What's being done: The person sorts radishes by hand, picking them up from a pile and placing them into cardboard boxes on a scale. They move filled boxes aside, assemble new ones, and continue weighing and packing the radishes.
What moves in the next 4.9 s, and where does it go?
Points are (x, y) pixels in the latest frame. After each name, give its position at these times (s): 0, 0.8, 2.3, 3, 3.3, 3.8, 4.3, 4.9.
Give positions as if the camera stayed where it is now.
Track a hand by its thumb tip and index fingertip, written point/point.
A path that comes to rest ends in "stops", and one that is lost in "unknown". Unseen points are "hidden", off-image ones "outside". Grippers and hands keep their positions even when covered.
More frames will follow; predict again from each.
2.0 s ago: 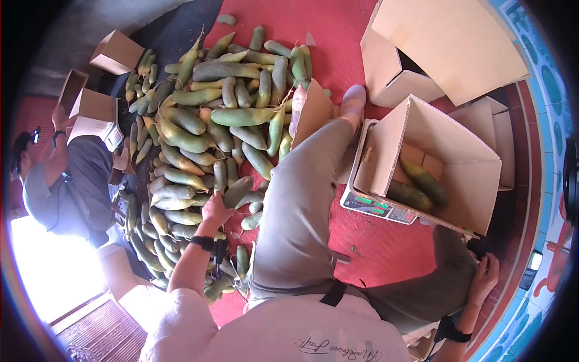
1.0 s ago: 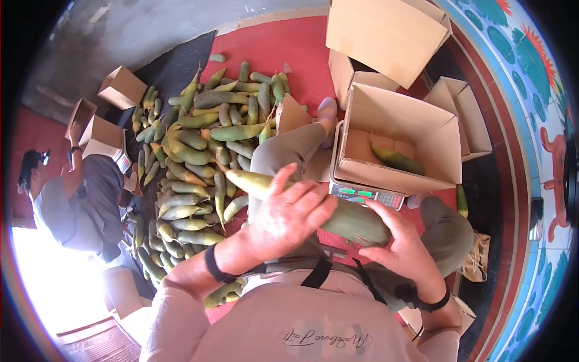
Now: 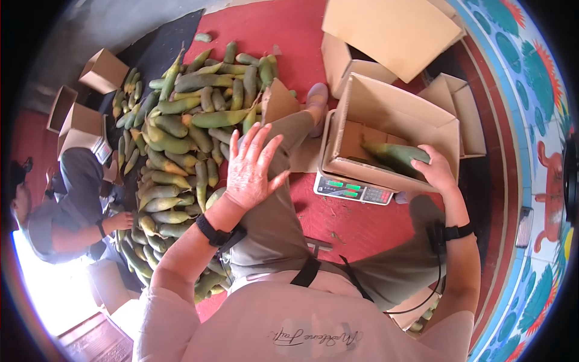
large green radish with pale tip: (398, 157) (386, 157) stops
left hand: (283, 173)/(278, 136) (285, 176)/(277, 140) outside unknown
right hand: (415, 163)/(421, 149) (452, 195)/(454, 186) (464, 221)/(465, 213) unknown

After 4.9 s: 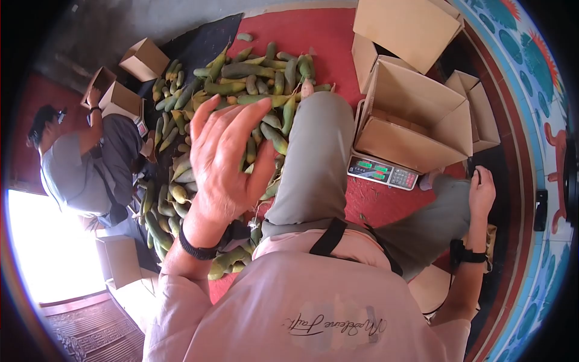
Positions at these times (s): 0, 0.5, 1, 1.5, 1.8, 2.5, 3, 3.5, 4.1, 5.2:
green radish: hidden (301, 162) (301, 162) (302, 161) (282, 122) (393, 143) (436, 132) (430, 135) hidden hidden
pale green radish: hidden (268, 233) (268, 233) (268, 233) (268, 233) (268, 233) (268, 233) (268, 233) (264, 230) (424, 102)
left hand: (261, 141)/(264, 101) (259, 150)/(257, 136) (290, 180)/(286, 165) (297, 175)/(290, 169) (275, 137)/(269, 141) (321, 126)/(323, 115) (256, 220)/(253, 217) (275, 210)/(271, 208) (262, 211)/(260, 208) (264, 95)/(282, 90)
right hand: (478, 172)/(479, 167) (477, 176)/(478, 172) (474, 174)/(473, 170) (471, 169)/(471, 166) (473, 166)/(472, 162) (419, 164)/(426, 126) (440, 132)/(447, 130) (438, 134)/(438, 126) (446, 141)/(446, 130) (435, 135)/(444, 114)

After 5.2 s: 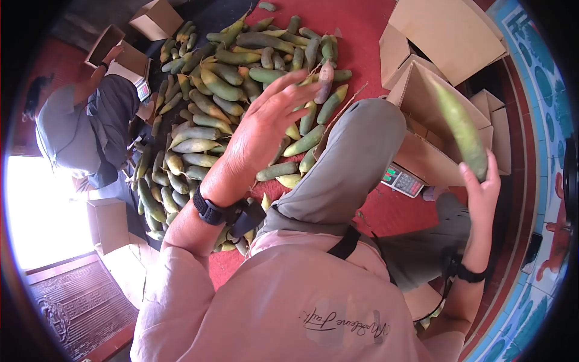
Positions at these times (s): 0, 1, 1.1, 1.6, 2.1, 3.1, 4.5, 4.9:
pale green radish: (461, 129) (429, 132) (429, 132) hidden hidden hidden hidden hidden
long green radish: hidden (263, 217) (263, 217) (262, 225) (260, 233) (318, 130) (445, 141) (439, 142)
left hand: (287, 84)/(309, 78) (262, 204)/(262, 201) (265, 199)/(265, 196) (267, 206)/(266, 201) (261, 227)/(258, 218) (245, 120)/(265, 127) (261, 135)/(268, 141) (271, 173)/(268, 173)
right hand: (463, 167)/(477, 146) (477, 161)/(477, 155) (482, 170)/(482, 164) (490, 213)/(492, 207) (490, 213)/(491, 207) (485, 197)/(489, 184) (466, 139)/(466, 141) (478, 152)/(478, 148)

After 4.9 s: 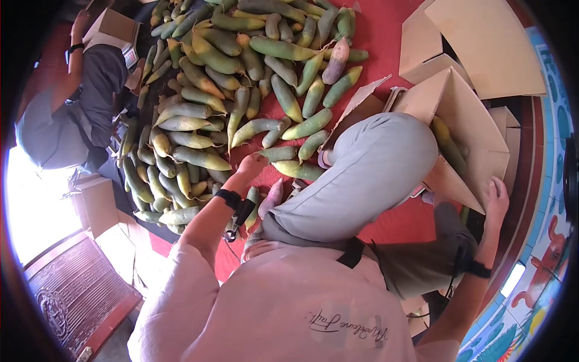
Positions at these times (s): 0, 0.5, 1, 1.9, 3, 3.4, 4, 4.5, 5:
short green radish: (279, 154) (279, 154) (279, 154) (305, 153) (471, 164) hidden hidden hidden hidden
purple radish: (271, 198) (271, 198) (271, 198) (271, 198) (271, 198) (271, 198) (271, 198) (271, 202) (250, 160)
left hand: (268, 161)/(264, 159) (263, 168)/(251, 153) (274, 168)/(267, 168) (258, 180)/(285, 177) (265, 170)/(264, 173) (239, 207)/(237, 205) (274, 200)/(271, 184) (282, 196)/(280, 190) (238, 160)/(237, 159)
right hand: (492, 183)/(493, 178) (490, 247)/(492, 242) (487, 241)/(488, 237) (490, 230)/(493, 220) (484, 170)/(488, 166) (484, 187)/(485, 182) (487, 244)/(490, 239) stops

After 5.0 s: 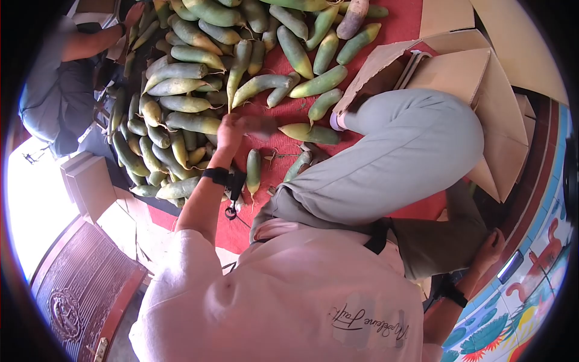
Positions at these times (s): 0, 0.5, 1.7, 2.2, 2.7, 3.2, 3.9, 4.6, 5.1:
purple radish: (256, 125) (247, 140) stops
green radish with yellow tip: (253, 172) (259, 168) (354, 122) (447, 248) (513, 170) (485, 140) hidden hidden hidden
thick green radish: (179, 188) (179, 188) (179, 188) (179, 188) (179, 188) (179, 188) (175, 193) (220, 81) (449, 294)
left hand: (240, 123)/(239, 121) (262, 158)/(254, 146) (249, 116)/(250, 91) (401, 216)/(405, 189) (274, 138)/(280, 137) (234, 171)/(230, 169) (201, 184)/(201, 174) (135, 120)/(138, 91) (409, 249)/(414, 181)
right hand: (495, 234)/(498, 228) (495, 234)/(497, 229) (511, 243)/(525, 233) (459, 250)/(490, 227) (518, 189)/(517, 192) (500, 161)/(501, 150) (506, 200)/(508, 194) (511, 226)/(517, 216) (441, 252)/(486, 234)

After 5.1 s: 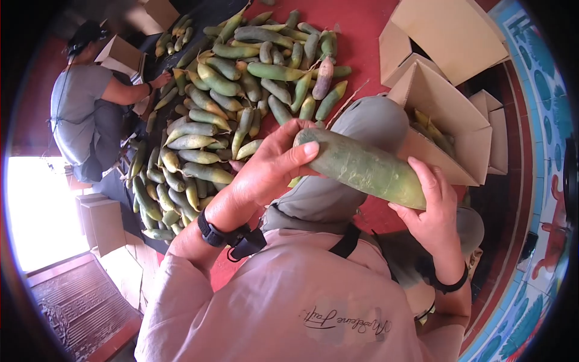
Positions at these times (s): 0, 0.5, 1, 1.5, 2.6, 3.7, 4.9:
thick green radish: (360, 168) (457, 134) (429, 129) hidden hidden hidden hidden
dark green radish with yellow tip: (194, 240) (194, 240) (194, 240) (188, 239) (399, 188) (447, 121) (439, 121)
left hand: (312, 143)/(322, 129) (270, 136)/(278, 140) (250, 195)/(247, 194) (214, 238)/(206, 227) (325, 199)/(366, 156) (285, 151)/(289, 131) (225, 182)/(218, 182)
right hand: (398, 205)/(414, 160) (465, 156)/(478, 138) (455, 145)/(456, 136) (483, 176)/(485, 171) (396, 219)/(408, 167) (455, 136)/(463, 127) (485, 202)/(487, 196)

